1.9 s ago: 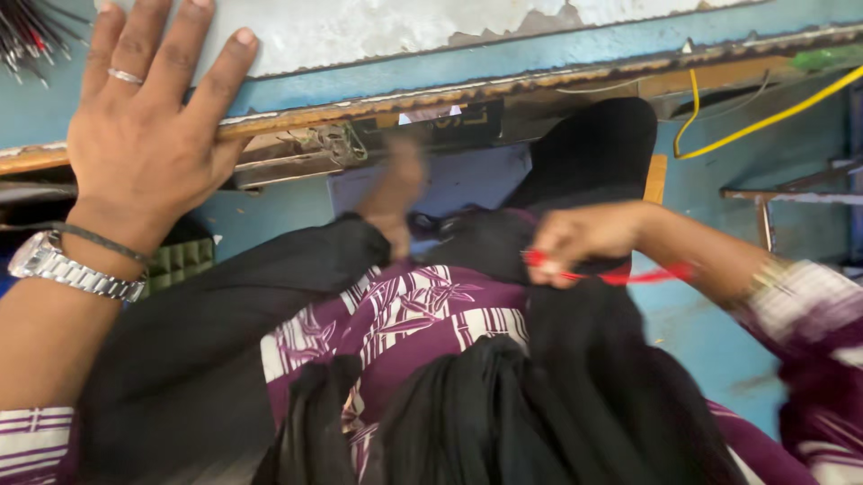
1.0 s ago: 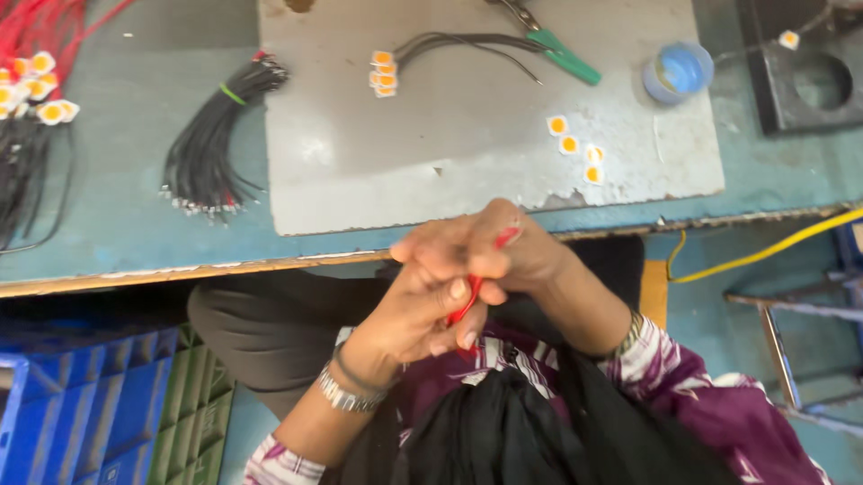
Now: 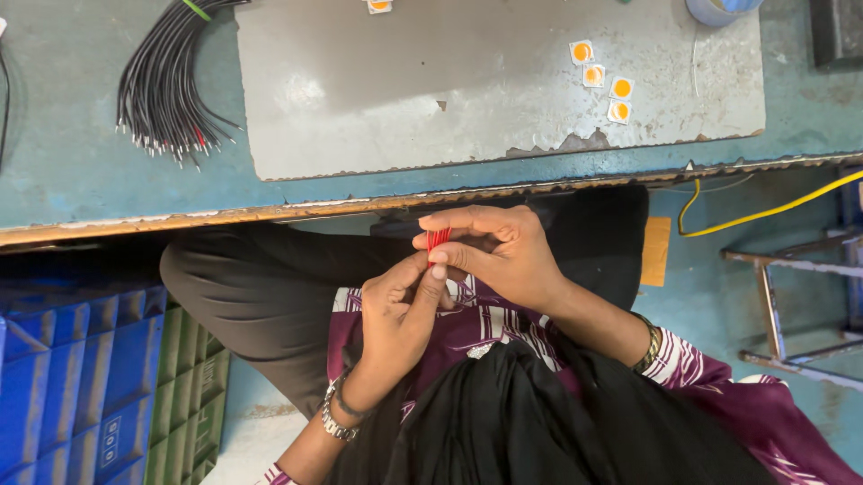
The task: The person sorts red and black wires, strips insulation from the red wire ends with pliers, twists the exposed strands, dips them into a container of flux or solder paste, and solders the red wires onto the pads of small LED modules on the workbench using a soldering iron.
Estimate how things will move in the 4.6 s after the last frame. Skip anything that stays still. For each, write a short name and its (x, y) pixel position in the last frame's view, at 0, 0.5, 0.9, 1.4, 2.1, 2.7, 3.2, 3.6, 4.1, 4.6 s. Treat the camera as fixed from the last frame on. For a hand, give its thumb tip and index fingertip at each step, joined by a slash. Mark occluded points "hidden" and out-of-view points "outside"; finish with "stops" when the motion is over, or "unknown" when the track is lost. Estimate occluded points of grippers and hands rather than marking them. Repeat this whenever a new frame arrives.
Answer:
bunch of short red wires: (437, 247) (425, 254) (419, 251) (417, 251) (419, 247) (421, 246) (422, 246) (424, 244) (427, 243) (432, 244)
left hand: (441, 266)/(455, 258) (430, 271)/(442, 253) (425, 268)/(437, 261) (423, 267)/(434, 258) (424, 263)/(440, 259) (423, 265)/(439, 257) (416, 260)/(437, 247) (419, 258)/(439, 252) (428, 258)/(439, 254) (431, 259)/(443, 259)
right hand: (439, 251)/(423, 215) (443, 250)/(446, 254) (438, 252)/(430, 244) (434, 252)/(438, 250) (435, 245)/(444, 219) (437, 244)/(450, 218) (437, 239)/(445, 212) (437, 243)/(454, 205) stops

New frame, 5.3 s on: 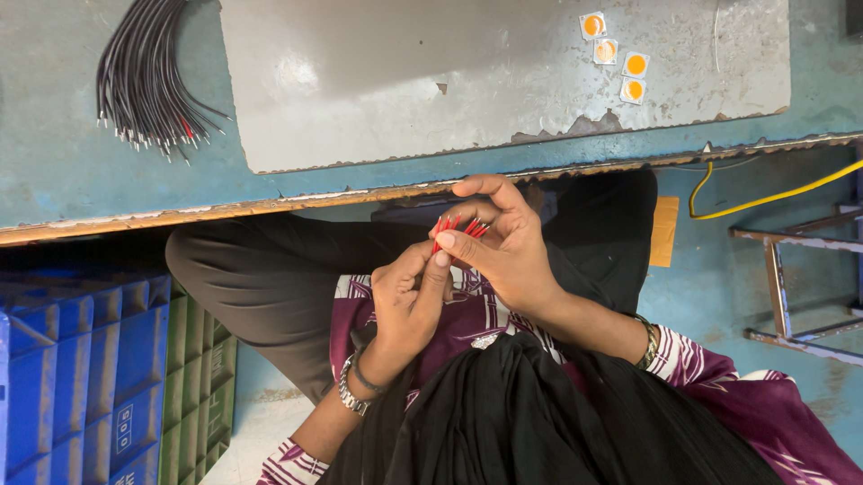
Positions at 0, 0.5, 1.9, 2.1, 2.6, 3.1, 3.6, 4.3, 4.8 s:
bunch of short red wires: (448, 236) (445, 240) (504, 328) (558, 324) (536, 321) (466, 324) (493, 306) (505, 297) (506, 315)
left hand: (445, 252)/(453, 247) (439, 253)/(448, 247) outside (632, 227)/(652, 156) (552, 342)/(555, 302) (487, 339)/(484, 330) (487, 319)/(494, 309) (501, 310)/(507, 298) (506, 329)/(508, 319)
right hand: (448, 238)/(457, 192) (449, 250)/(438, 213) (527, 316)/(517, 313) (577, 307)/(569, 303) (556, 321)/(563, 306) (508, 339)/(496, 321) (508, 314)/(524, 265) (519, 303)/(533, 260) (512, 320)/(521, 288)

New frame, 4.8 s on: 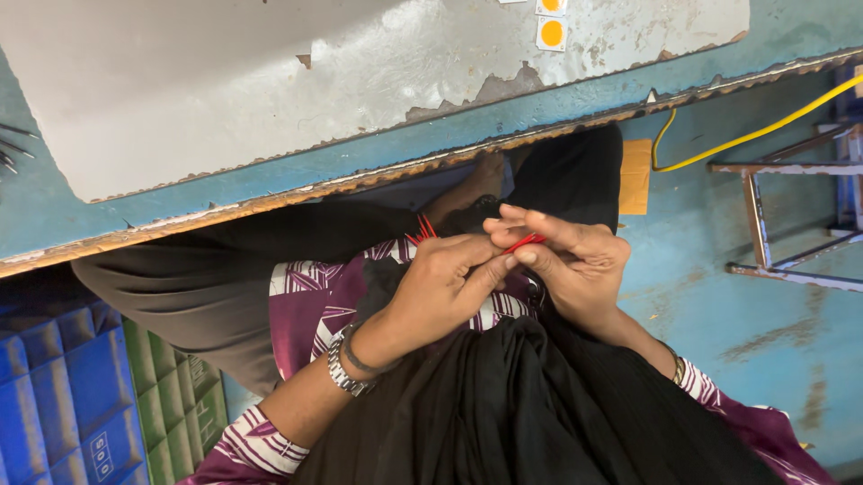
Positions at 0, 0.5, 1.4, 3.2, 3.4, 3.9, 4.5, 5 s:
bunch of short red wires: (512, 247) (494, 247) (499, 230) (374, 216) (391, 216) (407, 224) (405, 227) (395, 220)
green-handled wire stripping pliers: hidden hidden hidden hidden (734, 55) (515, 234) (493, 251) (480, 261)
left hand: (513, 262)/(514, 251) (506, 250)/(501, 232) (502, 243)/(507, 242) (374, 229)/(398, 229) (391, 227)/(410, 232) (412, 225)/(428, 232) (416, 228)/(421, 221) (414, 222)/(411, 207)
right hand: (520, 251)/(527, 211) (513, 245)/(517, 218) (511, 217)/(506, 192) outside (657, 218)/(730, 17) (532, 303)/(485, 219) (508, 312)/(461, 241) (493, 311)/(442, 246)

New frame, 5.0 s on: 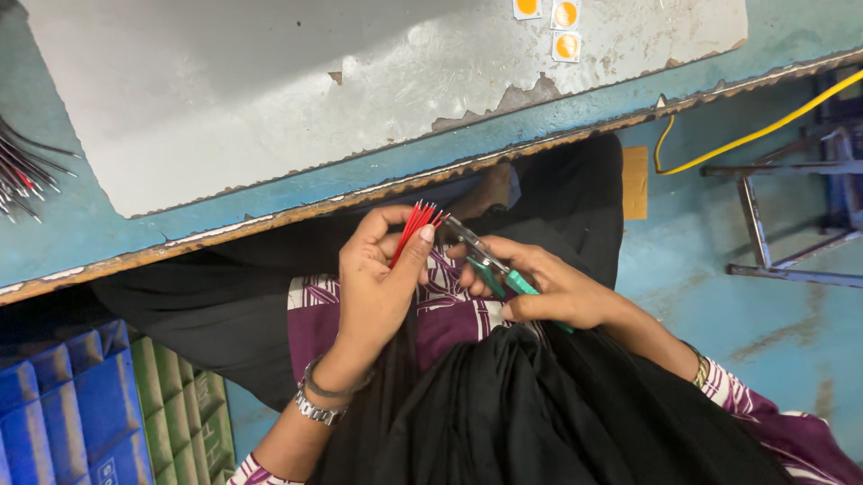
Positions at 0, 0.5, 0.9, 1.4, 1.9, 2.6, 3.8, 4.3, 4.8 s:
bunch of short red wires: (411, 232) (403, 229) (398, 233) (398, 244) (402, 246) (404, 247) (410, 251) (409, 235) (401, 239)
left hand: (430, 234)/(426, 219) (421, 229)/(422, 221) (421, 235)/(421, 233) (423, 235)/(425, 234) (428, 237)/(430, 238) (429, 238)/(431, 237) (432, 245)/(427, 241) (428, 230)/(424, 218) (427, 232)/(429, 227)
right hand: (508, 316)/(455, 255) (502, 310)/(444, 254) (499, 310)/(442, 251) (494, 311)/(441, 250) (489, 308)/(443, 249) (490, 303)/(446, 255) (522, 308)/(465, 245) (515, 309)/(457, 251) (511, 308)/(453, 251)

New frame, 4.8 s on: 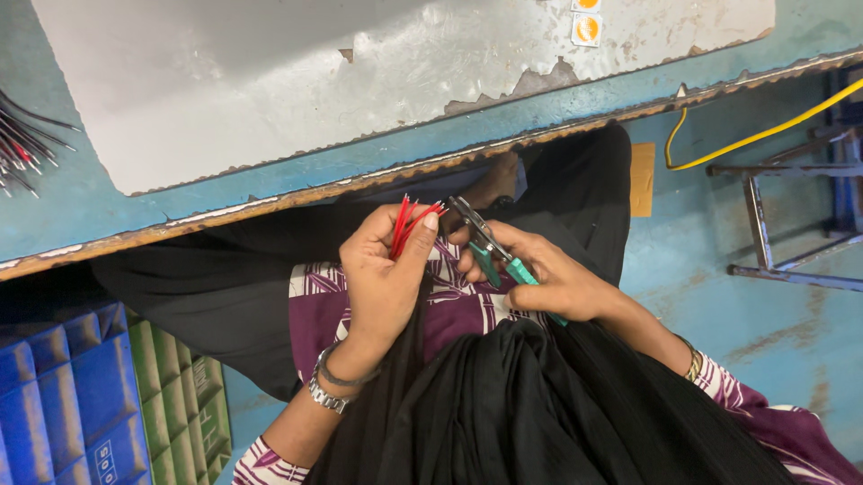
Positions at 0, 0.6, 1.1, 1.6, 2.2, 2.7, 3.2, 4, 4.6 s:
bunch of short red wires: (405, 228) (397, 234) (405, 239) (410, 242) (412, 243) (414, 245) (411, 234) (407, 230) (412, 226)
right hand: (515, 302)/(456, 242) (512, 303)/(453, 245) (510, 303)/(455, 244) (511, 301)/(458, 239) (511, 297)/(462, 244) (509, 296)/(466, 255) (527, 288)/(474, 237) (519, 297)/(464, 244) (512, 296)/(455, 245)

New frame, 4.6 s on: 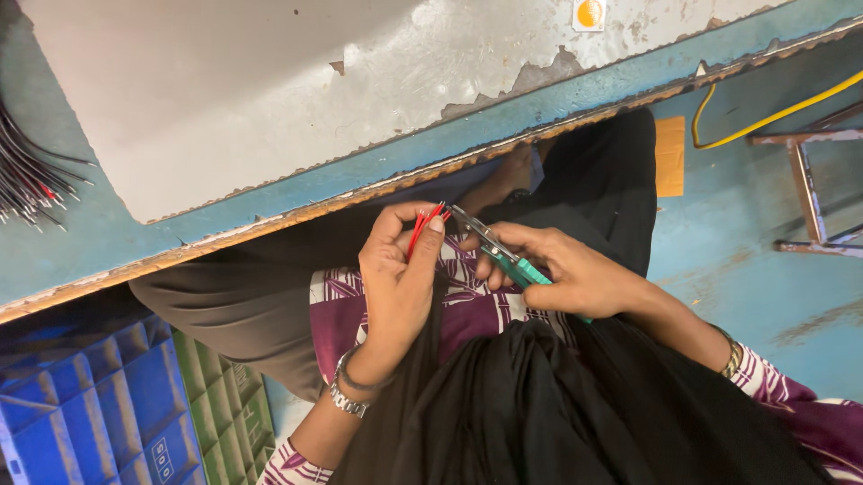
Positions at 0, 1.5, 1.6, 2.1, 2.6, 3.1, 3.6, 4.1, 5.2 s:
bunch of short red wires: (421, 230) (429, 244) (429, 244) (427, 240) (431, 243) (434, 236) (443, 229) (436, 228) (424, 241)
green-handled wire stripping pliers: (507, 257) (510, 254) (510, 255) (509, 252) (512, 255) (532, 252) (530, 256) (526, 252) (510, 241)
left hand: (436, 224)/(436, 213) (453, 232)/(453, 224) (453, 231)/(453, 226) (451, 228)/(453, 223) (454, 231)/(456, 226) (451, 227)/(455, 212) (453, 227)/(444, 212) (450, 216)/(448, 209) (444, 225)/(441, 208)
right hand: (527, 296)/(466, 246) (531, 294)/(474, 246) (530, 295)/(472, 245) (527, 291)/(473, 245) (533, 291)/(480, 249) (550, 291)/(493, 245) (551, 296)/(490, 248) (547, 296)/(481, 246) (541, 290)/(475, 243)

